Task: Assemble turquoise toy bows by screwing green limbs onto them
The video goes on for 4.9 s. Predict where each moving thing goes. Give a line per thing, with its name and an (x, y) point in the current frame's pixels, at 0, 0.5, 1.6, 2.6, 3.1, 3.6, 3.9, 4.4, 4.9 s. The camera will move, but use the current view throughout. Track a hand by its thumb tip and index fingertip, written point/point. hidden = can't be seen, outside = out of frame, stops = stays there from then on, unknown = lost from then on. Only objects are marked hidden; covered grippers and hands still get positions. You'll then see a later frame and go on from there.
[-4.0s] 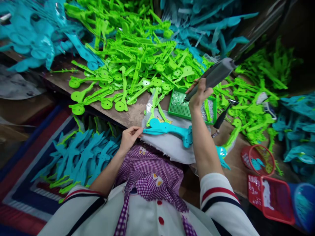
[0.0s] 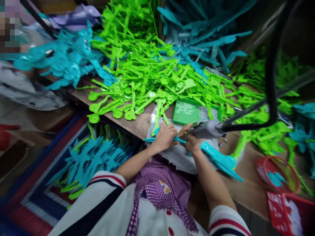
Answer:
gray electric screwdriver: (206, 130) (225, 112) (208, 89) (288, 141) outside outside outside outside outside
right hand: (193, 132)/(187, 129) (212, 111)/(210, 111) (205, 86)/(197, 90) (277, 147)/(244, 130) (311, 187)/(276, 157) unknown

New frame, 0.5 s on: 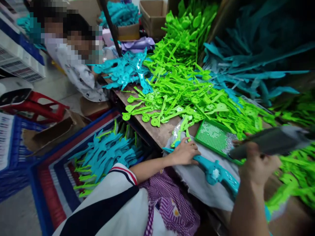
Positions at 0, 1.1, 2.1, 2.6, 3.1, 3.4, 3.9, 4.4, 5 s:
gray electric screwdriver: (268, 142) (244, 116) outside outside outside outside outside outside outside
turquoise toy bow with green limbs: (214, 172) (214, 168) (218, 169) (218, 170) (218, 170) (218, 170) (218, 170) (217, 169) (262, 185)
left hand: (199, 164)/(199, 155) (199, 162)/(201, 155) (199, 160)/(201, 155) (199, 160)/(201, 154) (199, 160)/(200, 154) (198, 160)/(199, 153) (200, 160)/(200, 153) (200, 159)/(199, 153) (254, 186)/(256, 157)
right hand: (248, 138)/(245, 138) (241, 113)/(230, 115) outside/(288, 171) outside unknown

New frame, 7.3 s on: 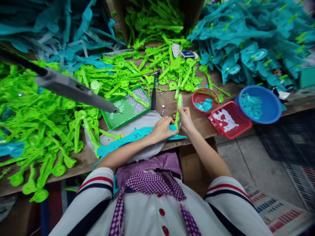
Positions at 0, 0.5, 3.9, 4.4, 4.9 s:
gray electric screwdriver: (76, 90) (76, 90) (176, 75) hidden hidden
left hand: (178, 131)/(174, 126) (175, 125)/(170, 120) (167, 117)/(164, 113) (185, 135)/(185, 139) (182, 131)/(184, 135)
right hand: (178, 104)/(182, 109) (181, 105)/(183, 111) (169, 74)/(165, 74) unknown

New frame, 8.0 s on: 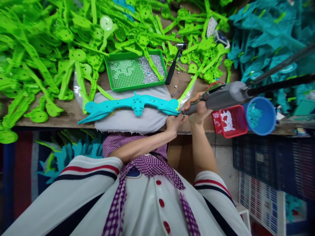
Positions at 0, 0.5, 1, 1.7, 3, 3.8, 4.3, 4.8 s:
gray electric screwdriver: (218, 99) (227, 73) (213, 72) (223, 35) outside stops
turquoise toy bow with green limbs: (138, 104) (138, 103) (137, 102) (137, 102) (137, 106) (149, 94) (159, 107) (163, 122)
left hand: (186, 112)/(184, 117) (183, 126)/(181, 126) (141, 112)/(144, 100) (141, 112)/(143, 99) (169, 121)/(166, 112) (188, 107)/(170, 107) (182, 130)/(173, 126) (180, 146)/(175, 131)
right hand: (199, 101)/(189, 103) (209, 81)/(195, 79) (194, 81)/(186, 83) (180, 62)/(185, 67) (194, 90)/(210, 75) (175, 133)/(181, 119) (194, 134)/(187, 124) (173, 102)/(169, 101)

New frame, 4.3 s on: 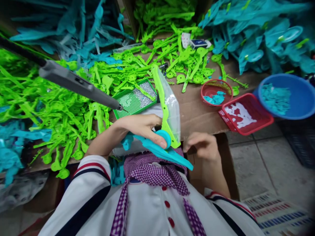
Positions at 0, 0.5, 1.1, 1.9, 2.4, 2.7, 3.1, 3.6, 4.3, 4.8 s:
gray electric screwdriver: (79, 85) (79, 85) (79, 85) (79, 85) (79, 85) (79, 85) (79, 85) (79, 85) (46, 77) (69, 92)
turquoise toy bow with green limbs: (135, 138) (140, 147) (141, 142) (139, 130) (137, 121) (136, 121) (136, 121) (135, 122) (129, 127) (129, 127)
small metal hand screwdriver: hidden hidden (202, 151) (185, 141) (179, 133) (179, 132) (179, 132) (185, 112) (178, 121) (178, 121)
left hand: (165, 148)/(163, 143) (164, 164)/(165, 148) (168, 158)/(158, 148) (175, 138)/(162, 131) (171, 129)/(163, 123) (172, 129)/(164, 123) (172, 129)/(164, 124) (168, 125)/(164, 117) (71, 83)/(47, 75) (95, 105)/(90, 91)
right hand: (187, 145)/(179, 137) (171, 114)/(168, 114) (203, 144)/(201, 147) (181, 140)/(184, 144) (176, 132)/(179, 136) (177, 132)/(180, 136) (177, 132)/(179, 134) (191, 116)/(189, 113) (107, 99)/(100, 73) (96, 109)/(82, 82)

